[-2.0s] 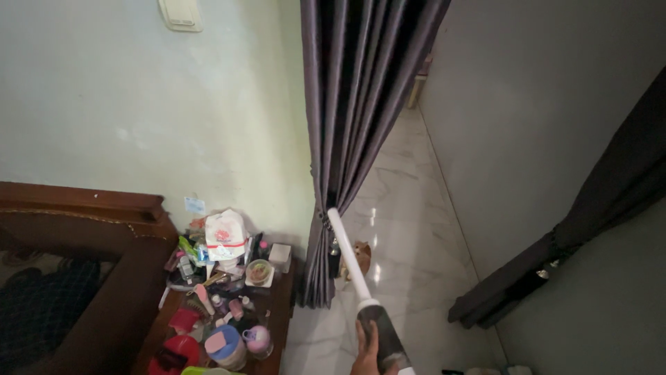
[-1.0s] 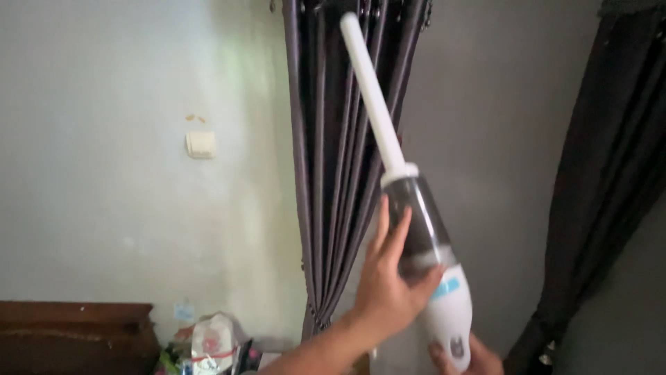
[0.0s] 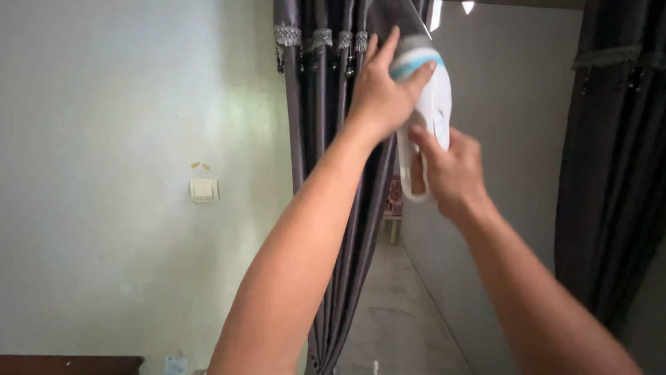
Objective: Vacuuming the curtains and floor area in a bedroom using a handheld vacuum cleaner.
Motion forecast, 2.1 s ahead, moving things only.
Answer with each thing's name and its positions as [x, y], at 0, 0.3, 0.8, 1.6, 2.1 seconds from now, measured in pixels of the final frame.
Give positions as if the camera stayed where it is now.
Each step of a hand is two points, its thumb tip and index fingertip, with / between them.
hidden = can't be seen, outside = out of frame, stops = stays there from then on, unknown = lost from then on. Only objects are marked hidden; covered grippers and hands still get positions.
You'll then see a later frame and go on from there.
white handheld vacuum cleaner: [403, 31] [395, 9] [383, 17] [356, 105] [352, 155]
left hand: [434, 68]/[392, 26] [420, 45]/[381, 4] [420, 71]/[377, 7] [386, 154]/[351, 109] [382, 212]/[349, 165]
right hand: [414, 132]/[409, 147] [400, 106]/[395, 124] [385, 135]/[383, 145] [363, 201]/[361, 208] [358, 261]/[355, 259]

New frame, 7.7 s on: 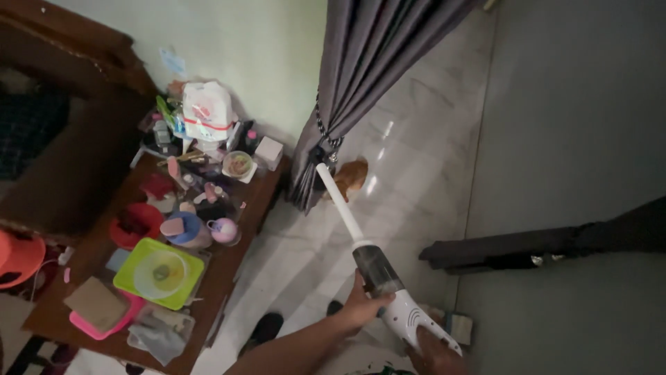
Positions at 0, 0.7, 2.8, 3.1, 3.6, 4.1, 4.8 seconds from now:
white handheld vacuum cleaner: [379, 273] [370, 267] outside outside outside [482, 363] outside
left hand: [392, 297]/[364, 265] [378, 282]/[355, 271] outside outside outside outside outside

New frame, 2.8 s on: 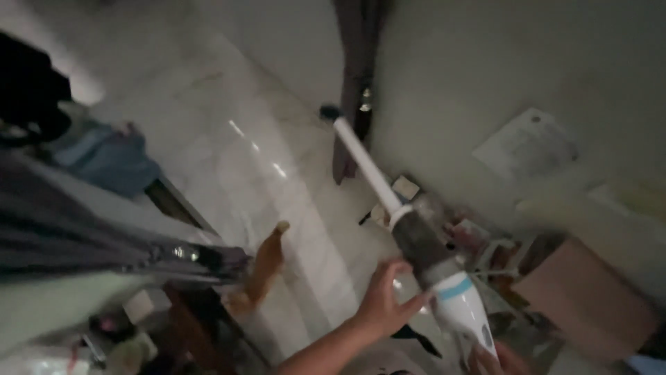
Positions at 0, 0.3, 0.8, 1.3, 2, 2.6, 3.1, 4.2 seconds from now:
white handheld vacuum cleaner: [425, 250] [441, 228] [429, 230] [403, 230] [418, 217] [405, 229] [406, 223] [397, 221]
left hand: [426, 296]/[407, 267] [471, 275]/[471, 235] [446, 265]/[447, 245] [412, 258]/[414, 244] [433, 246]/[436, 225] [417, 255]/[413, 237] [419, 249]/[414, 235] [412, 241]/[409, 230]
right hand: [479, 346]/[476, 345] [481, 315]/[462, 321] [453, 300]/[440, 304] [424, 283]/[409, 285] [436, 288]/[420, 288] [422, 277]/[408, 278] [420, 263]/[408, 269] [414, 257]/[406, 262]

